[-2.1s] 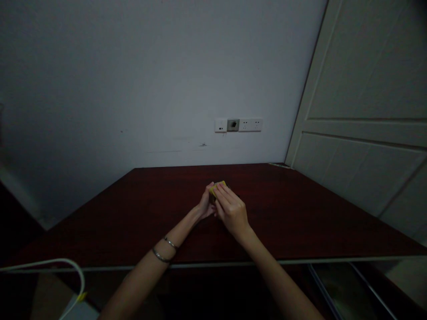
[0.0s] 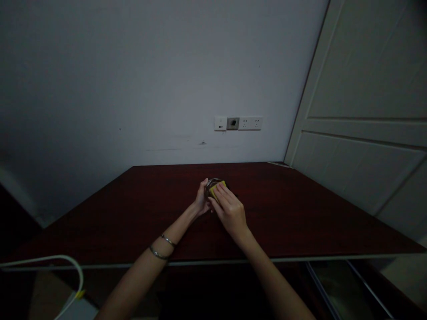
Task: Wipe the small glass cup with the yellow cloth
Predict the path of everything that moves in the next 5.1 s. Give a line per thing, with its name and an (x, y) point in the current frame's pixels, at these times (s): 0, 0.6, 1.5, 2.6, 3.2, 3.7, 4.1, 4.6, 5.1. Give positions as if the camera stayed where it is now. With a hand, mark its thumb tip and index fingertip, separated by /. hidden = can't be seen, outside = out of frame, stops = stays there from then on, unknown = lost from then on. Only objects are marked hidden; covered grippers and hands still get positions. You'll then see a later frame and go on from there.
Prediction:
small glass cup: (212, 187) (211, 187) (210, 187) (212, 187) (220, 189) (219, 188) (222, 189) (220, 189) (216, 186)
yellow cloth with dark edging: (217, 188) (215, 186) (221, 203) (218, 183) (228, 194) (227, 195) (226, 199) (224, 204) (228, 194)
right hand: (214, 201)/(211, 189) (214, 199)/(209, 188) (225, 191)/(223, 182) (215, 196)/(209, 188) (230, 177)/(228, 173) (232, 176)/(231, 174) unknown

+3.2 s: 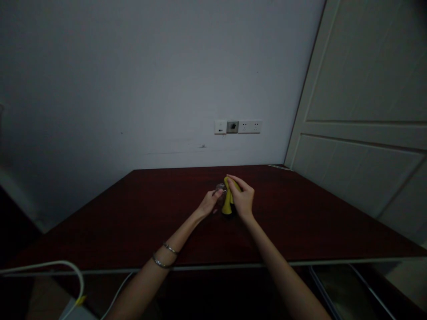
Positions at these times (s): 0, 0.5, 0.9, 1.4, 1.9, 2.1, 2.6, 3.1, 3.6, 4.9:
yellow cloth with dark edging: (228, 197) (227, 198) (226, 203) (225, 207) (229, 197) (230, 193) (228, 194) (236, 194) (233, 193) (230, 192)
left hand: (222, 191)/(225, 199) (227, 198)/(221, 187) (230, 204)/(219, 182) (227, 206)/(220, 179) (224, 204)/(217, 178) (224, 205)/(217, 180) (224, 203)/(215, 173) (227, 210)/(217, 176) (227, 212)/(225, 179) (225, 206)/(222, 188)

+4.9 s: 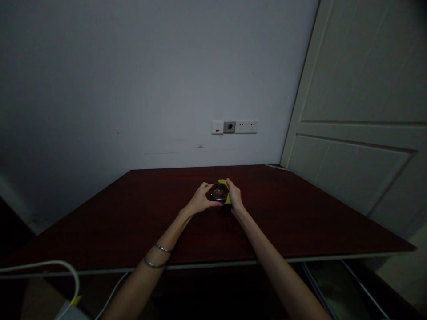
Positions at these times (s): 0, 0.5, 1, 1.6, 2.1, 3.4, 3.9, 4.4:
small glass cup: (217, 193) (218, 190) (214, 187) (218, 193) (218, 185) (213, 186) (214, 190) (213, 184)
left hand: (221, 206)/(219, 187) (217, 203)/(213, 184) (217, 198)/(212, 180) (219, 207)/(215, 185) (215, 195)/(212, 180) (218, 195)/(211, 179) (217, 200)/(212, 181) (210, 189)/(207, 177)

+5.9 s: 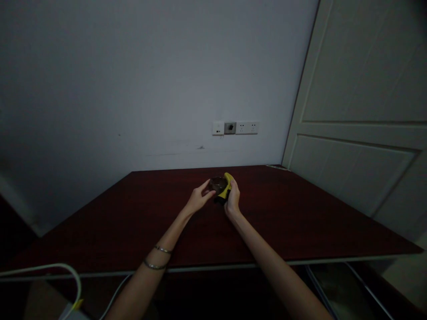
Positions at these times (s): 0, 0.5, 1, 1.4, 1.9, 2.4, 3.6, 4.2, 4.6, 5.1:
small glass cup: (218, 186) (212, 190) (216, 193) (214, 188) (208, 183) (210, 189) (217, 192) (210, 184) (211, 188) (210, 185)
yellow cloth with dark edging: (226, 188) (222, 192) (227, 189) (226, 189) (224, 193) (222, 187) (221, 182) (223, 184) (212, 174) (200, 187)
left hand: (216, 194)/(213, 180) (218, 199)/(211, 182) (219, 205)/(215, 182) (220, 200)/(211, 179) (214, 192)/(205, 177) (218, 199)/(211, 180) (222, 204)/(217, 180) (217, 194)/(207, 175) (218, 197)/(208, 178) (210, 191)/(205, 181)
right hand: (232, 182)/(229, 175) (223, 182)/(219, 178) (222, 177)/(218, 180) (224, 177)/(220, 178) (226, 181)/(222, 182) (218, 189)/(216, 177) (218, 184)/(211, 177) (226, 190)/(218, 179) (216, 183)/(209, 170) (203, 193)/(194, 181)

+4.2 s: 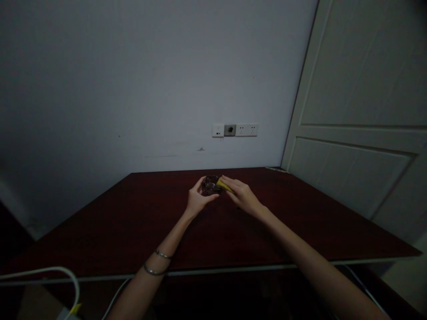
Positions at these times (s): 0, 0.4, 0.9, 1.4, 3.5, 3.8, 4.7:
small glass cup: (210, 186) (212, 190) (210, 187) (209, 184) (213, 177) (246, 177) (255, 191)
yellow cloth with dark edging: (223, 186) (212, 176) (201, 189) (225, 184) (217, 205) stops
left hand: (217, 196)/(207, 177) (219, 199)/(208, 180) (211, 193)/(205, 183) (215, 192)/(204, 177) (214, 186)/(210, 171) (246, 186)/(243, 176) (256, 201)/(248, 188)
right hand: (227, 192)/(218, 181) (217, 185)/(209, 172) (204, 195)/(194, 183) (226, 183)/(219, 174) (219, 185)/(216, 174) (250, 185)/(248, 175) (260, 200)/(257, 189)

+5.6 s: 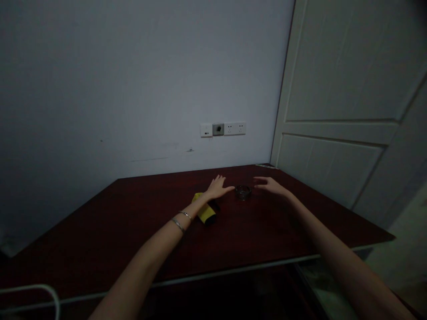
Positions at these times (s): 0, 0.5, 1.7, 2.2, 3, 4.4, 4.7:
yellow cloth with dark edging: (206, 210) (206, 210) (206, 210) (200, 206) (193, 198) (148, 229) (148, 229)
left hand: (234, 189)/(226, 179) (189, 186)/(190, 188) (185, 193)/(187, 192) (213, 230)/(209, 220) (174, 191)/(173, 184) (152, 198)/(147, 193) (203, 192)/(200, 183)
right hand: (255, 187)/(253, 178) (216, 185)/(213, 182) (208, 199)/(206, 191) (209, 198)/(206, 190) (209, 195)/(207, 190) (178, 209)/(177, 193) (216, 186)/(217, 164)

